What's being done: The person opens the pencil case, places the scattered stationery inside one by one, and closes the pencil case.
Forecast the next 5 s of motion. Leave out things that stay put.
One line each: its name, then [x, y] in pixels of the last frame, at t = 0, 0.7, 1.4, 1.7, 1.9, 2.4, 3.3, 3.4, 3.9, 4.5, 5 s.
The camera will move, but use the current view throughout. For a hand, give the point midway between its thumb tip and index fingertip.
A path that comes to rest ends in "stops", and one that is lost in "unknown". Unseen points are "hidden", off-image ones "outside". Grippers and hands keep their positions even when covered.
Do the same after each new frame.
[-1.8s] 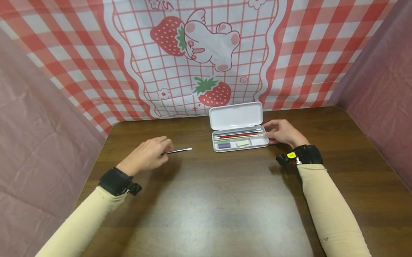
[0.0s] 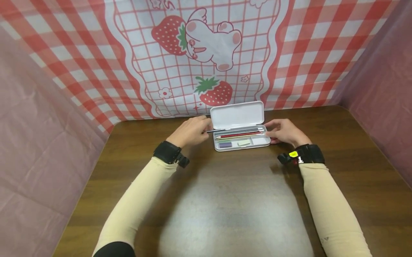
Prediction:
black pencil with white eraser tip: [214, 131] [229, 129] [241, 126] [245, 127] [246, 125] [245, 129] [243, 130] [243, 131] [237, 131] stops
left hand: [212, 131] [231, 128] [245, 125] [248, 125] [247, 125] [246, 127] [247, 130] [247, 129] [256, 123] [241, 124] [218, 128]

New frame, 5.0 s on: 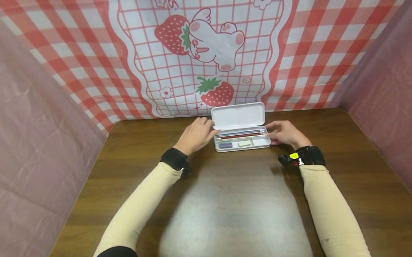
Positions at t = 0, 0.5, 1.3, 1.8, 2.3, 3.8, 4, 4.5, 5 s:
left hand: [219, 128] [215, 127] [221, 141] stops
right hand: [268, 132] [268, 132] [268, 132] [268, 132] [269, 131] [238, 108] [240, 108] [244, 120] [246, 139]

